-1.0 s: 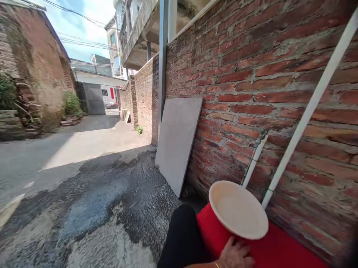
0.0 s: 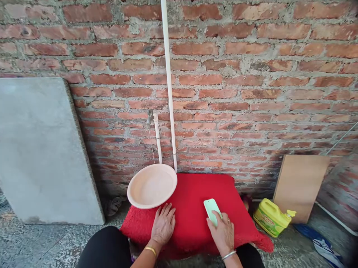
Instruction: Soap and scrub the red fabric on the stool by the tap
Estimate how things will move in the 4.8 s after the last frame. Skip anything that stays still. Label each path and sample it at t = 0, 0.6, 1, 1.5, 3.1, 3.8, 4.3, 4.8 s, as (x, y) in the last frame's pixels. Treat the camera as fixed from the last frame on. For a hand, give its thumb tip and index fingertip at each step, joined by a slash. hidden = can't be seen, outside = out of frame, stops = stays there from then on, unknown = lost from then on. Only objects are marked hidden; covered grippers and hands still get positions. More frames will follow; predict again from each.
light green scrub brush: (214, 213) (225, 224) (208, 233) (239, 227) (225, 213) (209, 211) (199, 209) (198, 210)
right hand: (211, 219)/(212, 212) (222, 230)/(223, 223) (207, 240)/(208, 231) (235, 232)/(237, 226) (221, 216)/(223, 213) unknown

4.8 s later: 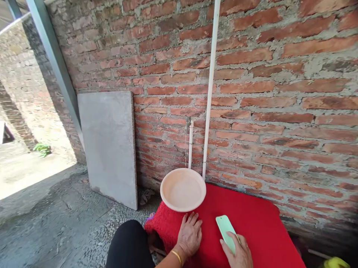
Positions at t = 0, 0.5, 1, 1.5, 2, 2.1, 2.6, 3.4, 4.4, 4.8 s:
light green scrub brush: (228, 233) (223, 221) (242, 212) (215, 205) (217, 199) (213, 200) (213, 196) (227, 193) (280, 219) (238, 210)
right hand: (222, 240)/(225, 233) (220, 226)/(221, 221) (239, 216)/(241, 214) (215, 213)/(215, 207) (215, 205)/(217, 202) (212, 206)/(212, 201) (211, 202)/(213, 199) (226, 200)/(227, 196) (274, 220)/(280, 220) (238, 219)/(238, 213)

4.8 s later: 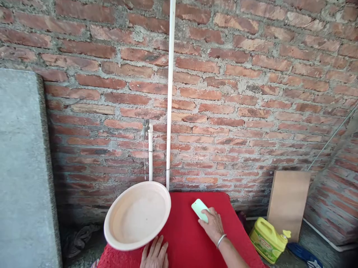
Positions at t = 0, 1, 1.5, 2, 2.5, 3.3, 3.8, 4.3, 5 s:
light green scrub brush: (201, 211) (200, 226) (199, 234) (200, 243) (238, 246) (234, 259) (223, 262) outside (224, 264)

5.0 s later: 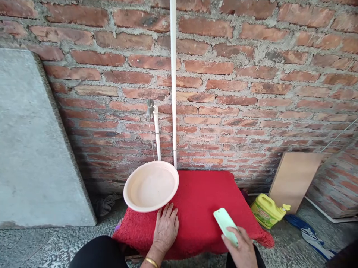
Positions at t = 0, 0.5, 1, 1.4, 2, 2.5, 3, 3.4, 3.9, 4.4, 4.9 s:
light green scrub brush: (227, 226) (209, 233) (225, 234) (238, 235) (278, 253) (210, 218) (258, 220) (193, 216) (193, 215) (193, 213) (190, 216)
right hand: (224, 236)/(227, 230) (210, 245)/(211, 236) unknown

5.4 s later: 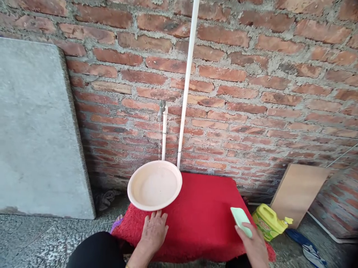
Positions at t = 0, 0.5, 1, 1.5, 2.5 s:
light green scrub brush: (242, 223) (196, 220) (213, 223) (210, 217) (204, 207)
left hand: (162, 228)/(166, 216) (160, 239)/(162, 214) (166, 248)/(171, 215) (163, 247)/(173, 215) (169, 247)/(174, 215)
right hand: (232, 227)/(235, 225) (197, 234)/(196, 226) (215, 234)/(216, 229) unknown

